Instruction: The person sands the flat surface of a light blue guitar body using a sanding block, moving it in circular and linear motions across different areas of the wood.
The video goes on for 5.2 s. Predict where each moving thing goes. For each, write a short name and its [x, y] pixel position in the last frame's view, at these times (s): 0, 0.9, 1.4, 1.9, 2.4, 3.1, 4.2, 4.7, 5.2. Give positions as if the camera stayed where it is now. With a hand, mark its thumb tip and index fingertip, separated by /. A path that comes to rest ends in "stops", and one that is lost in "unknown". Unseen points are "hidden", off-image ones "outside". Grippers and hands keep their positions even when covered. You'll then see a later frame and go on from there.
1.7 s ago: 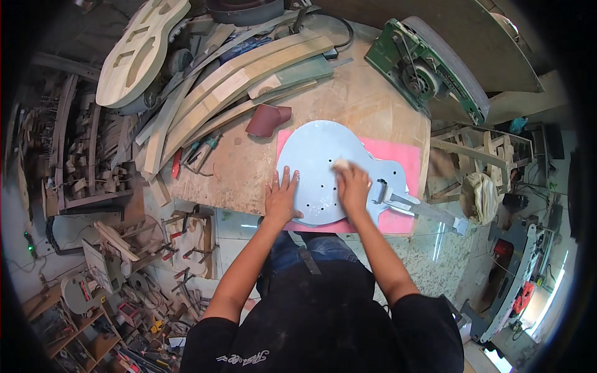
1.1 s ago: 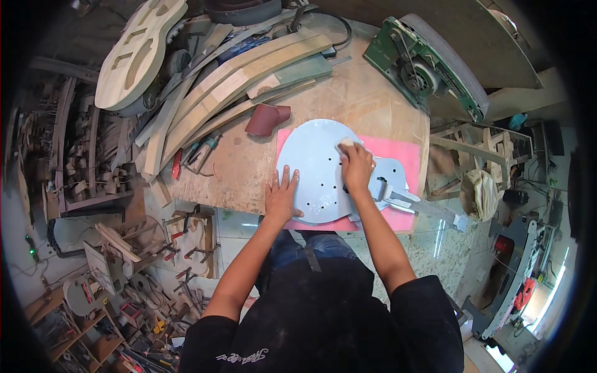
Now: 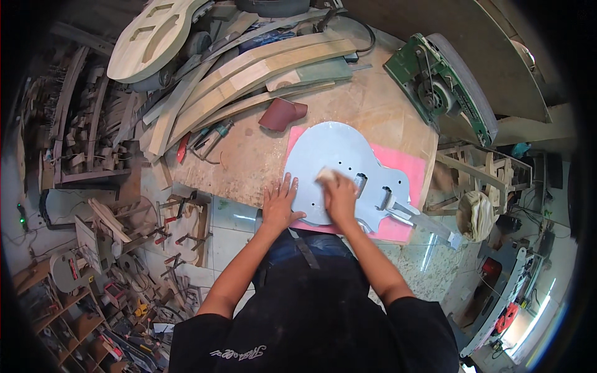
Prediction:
small pale sanding block: [326, 175] [321, 166] [330, 146] [333, 138] [330, 147] [316, 148] [302, 158] [298, 184] [309, 185]
right hand: [326, 187]/[326, 175] [319, 180]/[318, 169] [324, 163]/[324, 151] [327, 157]/[325, 145] [325, 160]/[324, 149] [317, 161]/[314, 151] [308, 166]/[303, 155] [305, 192]/[301, 182] [318, 189]/[315, 178]

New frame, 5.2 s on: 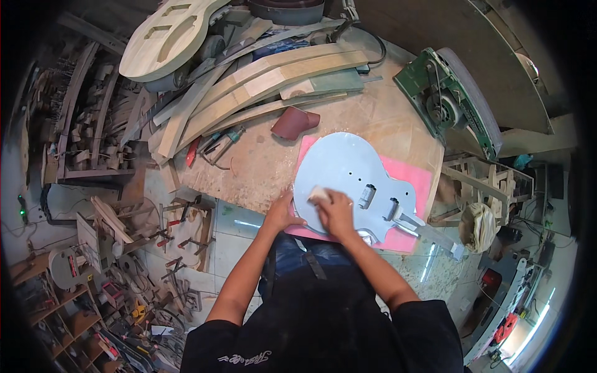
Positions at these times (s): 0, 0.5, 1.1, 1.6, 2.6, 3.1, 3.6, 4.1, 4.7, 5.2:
small pale sanding block: [318, 195] [346, 180] [369, 166] [362, 178] [336, 198] [332, 191] [337, 172] [342, 157] [350, 150] [330, 163]
right hand: [327, 198]/[324, 188] [343, 195]/[344, 182] [360, 182]/[363, 171] [355, 191]/[359, 179] [337, 207]/[339, 195] [333, 201]/[334, 191] [335, 186]/[336, 175] [337, 173]/[338, 162] [344, 165]/[345, 154] [330, 175]/[330, 165]

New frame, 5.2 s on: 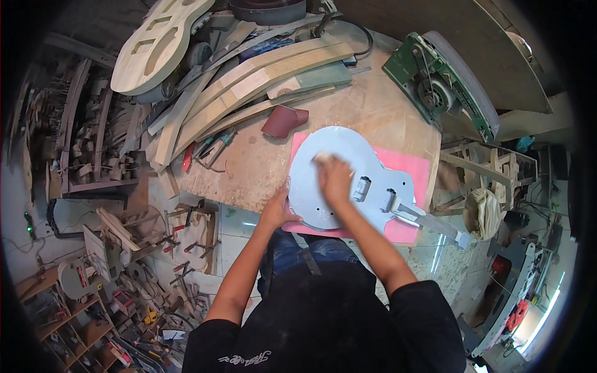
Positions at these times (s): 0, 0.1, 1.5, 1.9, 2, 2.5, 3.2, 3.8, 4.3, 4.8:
small pale sanding block: [322, 159] [305, 178] [324, 180] [318, 192] [350, 160] [351, 163] [324, 195] [394, 239] [393, 255] [384, 246]
left hand: [300, 220]/[286, 179] [299, 221]/[285, 179] [299, 222]/[282, 179] [297, 222]/[282, 180] [298, 222]/[283, 179] [299, 221]/[282, 177] [298, 220]/[283, 178] [353, 209]/[349, 174] [312, 148]/[295, 126] [337, 190]/[339, 161]
right hand: [322, 170]/[322, 160] [306, 193]/[306, 183] [324, 193]/[325, 180] [323, 198]/[323, 188] [347, 173]/[348, 162] [345, 179]/[347, 167] [325, 206]/[326, 195] [387, 244]/[396, 238] [387, 260]/[395, 257] [378, 251]/[386, 247]

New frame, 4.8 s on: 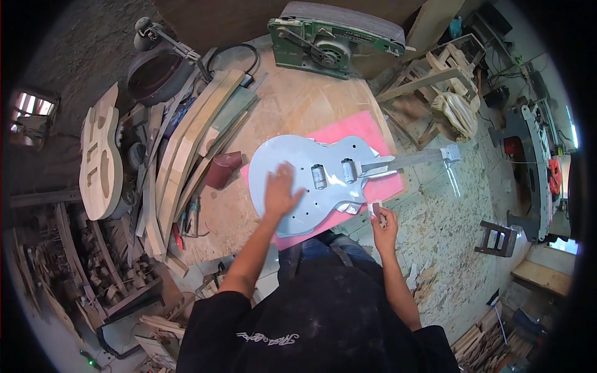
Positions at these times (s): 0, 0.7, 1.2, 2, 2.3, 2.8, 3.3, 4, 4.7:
small pale sanding block: [375, 210] [331, 219] [294, 174] [291, 212] [302, 242] [328, 253] [332, 263] [329, 281] [327, 271]
left hand: [304, 191]/[290, 167] [294, 203]/[289, 179] [259, 174]/[253, 162] [260, 168]/[253, 159] [275, 180]/[265, 161] [292, 236]/[301, 213] [294, 224]/[290, 192] [293, 237]/[296, 207] [294, 246]/[301, 217]
right hand: [373, 218]/[377, 210] [327, 226]/[335, 215] [290, 190]/[288, 176] [284, 222]/[287, 209] [291, 253]/[295, 241] [320, 256]/[331, 252] [325, 265]/[336, 262] [323, 280]/[332, 280] [321, 271]/[331, 270]

